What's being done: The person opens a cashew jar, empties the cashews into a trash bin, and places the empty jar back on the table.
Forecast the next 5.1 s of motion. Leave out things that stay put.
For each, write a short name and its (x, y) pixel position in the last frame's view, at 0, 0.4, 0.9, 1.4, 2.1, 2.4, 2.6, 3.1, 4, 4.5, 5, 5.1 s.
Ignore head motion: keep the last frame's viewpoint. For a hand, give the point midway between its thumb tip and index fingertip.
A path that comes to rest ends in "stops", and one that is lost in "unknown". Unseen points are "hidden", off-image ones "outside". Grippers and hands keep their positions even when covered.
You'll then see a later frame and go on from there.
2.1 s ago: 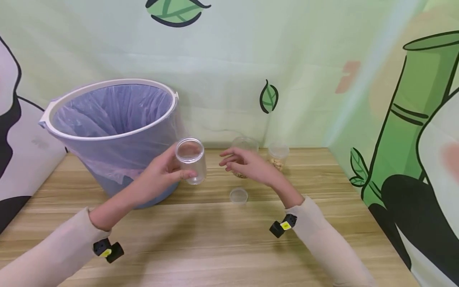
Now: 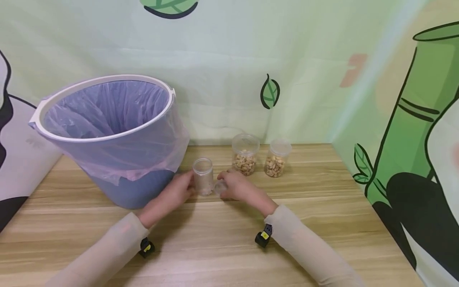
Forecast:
large clear cashew jar: (245, 157) (245, 157) (245, 157) (245, 157) (246, 156) (247, 157) (248, 158) (247, 162) (247, 169) (248, 173) stops
large clear lid: (246, 143) (246, 143) (246, 143) (246, 143) (245, 144) (247, 146) (248, 147) (246, 149) (248, 154) (248, 159) stops
left hand: (197, 179) (193, 197) (226, 193) (230, 166) (243, 150) (246, 150) (246, 152) (248, 153) (251, 161) (250, 166) stops
right hand: (218, 184) (222, 182) (246, 174) (254, 165) (254, 143) (253, 146) (252, 146) (238, 145) (238, 154) (238, 160) (237, 162) (234, 162)

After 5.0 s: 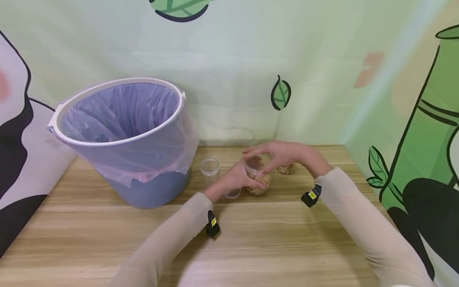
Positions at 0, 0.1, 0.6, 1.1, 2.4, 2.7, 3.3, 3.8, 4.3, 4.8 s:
large clear cashew jar: (257, 175) (257, 176) (255, 185) (254, 184) (253, 183) (253, 183) (254, 181) stops
large clear lid: (257, 161) (258, 162) (254, 170) (253, 169) (254, 166) (253, 165) (253, 164) (255, 161) (265, 158) (278, 156)
left hand: (258, 171) (259, 171) (257, 177) (254, 179) (257, 175) stops
right hand: (246, 164) (243, 164) (249, 173) (244, 169) (241, 158) (243, 168) (241, 166) (246, 162) (257, 160) (268, 157)

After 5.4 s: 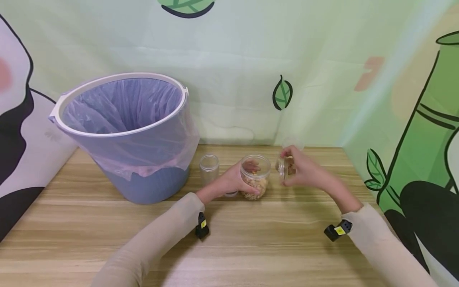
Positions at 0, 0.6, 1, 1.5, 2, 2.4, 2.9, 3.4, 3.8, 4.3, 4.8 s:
large clear cashew jar: (255, 178) (255, 178) (255, 178) (254, 178) (256, 178) (256, 178) (249, 170) (237, 164) (223, 151) (201, 127) (162, 88)
large clear lid: (285, 168) (281, 184) (282, 190) stops
left hand: (254, 174) (254, 174) (254, 174) (254, 174) (255, 173) (256, 173) (250, 167) (239, 163) (228, 151) (210, 129) (176, 96)
right hand: (274, 168) (274, 182) (276, 185) (275, 184) (274, 184) (274, 184) (266, 172) (253, 159) (243, 148) (228, 138) (211, 130)

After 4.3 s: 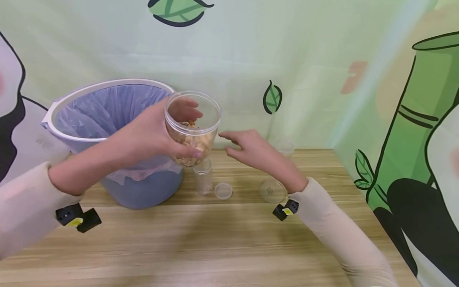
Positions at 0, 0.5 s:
large clear cashew jar: (192, 129) (153, 92)
left hand: (200, 131) (167, 100)
right hand: (220, 141) (203, 133)

